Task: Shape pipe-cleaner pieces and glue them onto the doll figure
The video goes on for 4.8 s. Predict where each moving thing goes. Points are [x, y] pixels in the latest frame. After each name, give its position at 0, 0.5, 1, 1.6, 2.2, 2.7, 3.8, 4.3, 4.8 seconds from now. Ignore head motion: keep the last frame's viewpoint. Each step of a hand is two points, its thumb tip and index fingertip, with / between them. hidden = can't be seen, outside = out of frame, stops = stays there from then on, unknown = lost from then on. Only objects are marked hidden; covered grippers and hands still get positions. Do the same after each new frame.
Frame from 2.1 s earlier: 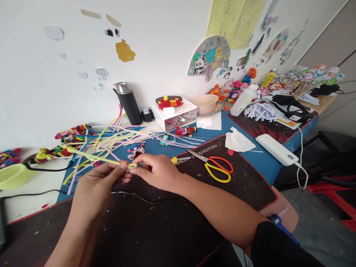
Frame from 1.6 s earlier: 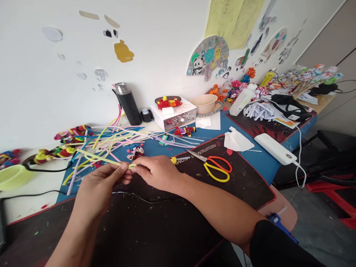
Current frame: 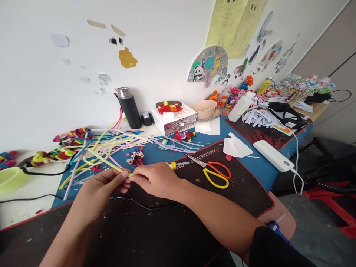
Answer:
pale yellow pipe cleaner: [111, 165] [110, 170] [109, 169] [110, 168] [110, 172] stops
right hand: [129, 178]/[132, 180] [132, 170]/[133, 174] [133, 173]/[134, 179] [133, 170]/[133, 174] [129, 176]/[131, 171] [128, 178]/[136, 181] [132, 176]/[133, 180] [132, 177]/[136, 183] [133, 171]/[136, 176]

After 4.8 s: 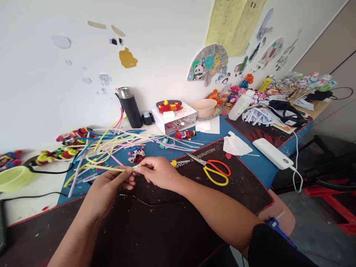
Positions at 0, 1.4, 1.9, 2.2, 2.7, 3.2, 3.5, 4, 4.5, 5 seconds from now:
pale yellow pipe cleaner: [113, 169] [120, 165] [121, 165] [116, 166] [104, 169] [108, 168] [112, 165] [136, 178] [137, 170] [134, 171]
left hand: [137, 168]/[134, 175] [137, 159]/[131, 174] [137, 159]/[132, 174] unknown
right hand: [135, 169]/[138, 174] [123, 201]/[128, 201] [122, 202]/[128, 201] [123, 200]/[129, 200] [131, 168]/[134, 173] [134, 168]/[135, 174] [133, 170]/[135, 176] [126, 173]/[132, 173] [130, 163]/[141, 167] [130, 174]/[135, 176]

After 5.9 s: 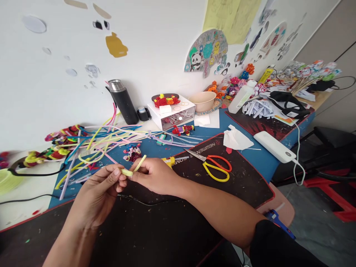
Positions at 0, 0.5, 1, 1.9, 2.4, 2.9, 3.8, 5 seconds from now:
pale yellow pipe cleaner: [130, 173] [129, 171] [129, 172] [134, 167] [135, 168] [128, 164] [114, 165] [123, 172]
left hand: [129, 172]/[121, 169] [124, 165]/[117, 168] unknown
right hand: [125, 176]/[129, 178] [127, 175]/[128, 180] [126, 178]/[125, 181] [130, 166]/[128, 170] [132, 167]/[131, 170] [131, 168]/[133, 169] [125, 176]/[132, 178] [125, 173]/[129, 176]

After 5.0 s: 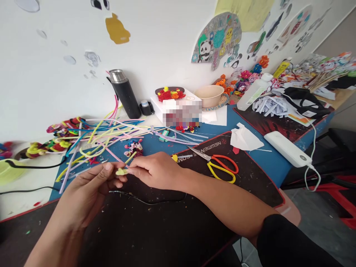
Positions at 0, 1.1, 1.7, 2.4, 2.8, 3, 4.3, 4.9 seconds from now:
pale yellow pipe cleaner: [122, 170] [129, 181] [129, 180] [129, 185] [127, 182] [127, 183] [132, 172] [129, 164]
left hand: [119, 166]/[121, 166] [131, 169]/[128, 166] [132, 166]/[129, 169] [134, 167]/[128, 175] [135, 164]/[129, 166] [134, 166]/[127, 166] [131, 172]/[126, 171] [136, 167]/[124, 182]
right hand: [125, 171]/[130, 173] [129, 168]/[135, 172] [129, 169]/[130, 171] [131, 170]/[133, 172] [132, 167]/[132, 170] [132, 167]/[131, 168] [130, 173]/[131, 174] [129, 175]/[129, 178]

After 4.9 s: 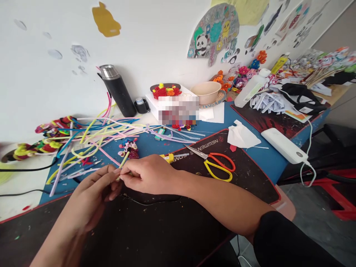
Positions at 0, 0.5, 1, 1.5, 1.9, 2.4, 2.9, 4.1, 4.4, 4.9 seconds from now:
pale yellow pipe cleaner: [122, 165] [120, 164] [120, 165] [118, 172] [120, 172] [120, 173] [121, 176] [118, 184] [120, 182] [117, 188]
left hand: [128, 168]/[116, 184] [116, 170]/[110, 167] [119, 173]/[115, 167] [117, 175]/[119, 171] [124, 173]/[120, 174] [122, 173]/[119, 174] [117, 173]/[114, 171] [118, 177]/[120, 176] [119, 175]/[119, 175] [121, 176]/[120, 175]

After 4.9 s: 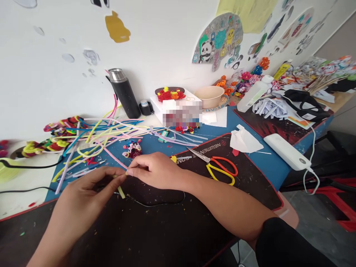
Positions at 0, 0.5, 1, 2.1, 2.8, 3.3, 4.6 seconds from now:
pale yellow pipe cleaner: [121, 189] [117, 192] [115, 195] [119, 191] [126, 180] [114, 169] [127, 181]
left hand: [125, 177]/[123, 176] [125, 177]/[121, 180] [129, 179]/[121, 184] [125, 177]/[125, 177] [126, 175]/[122, 178] [113, 169]/[110, 173] [125, 183]/[123, 189]
right hand: [126, 172]/[127, 176] [121, 176]/[124, 176] [123, 177]/[125, 180] [129, 173]/[130, 177] [125, 170]/[128, 171] [114, 185]/[125, 181] [115, 175]/[128, 180]

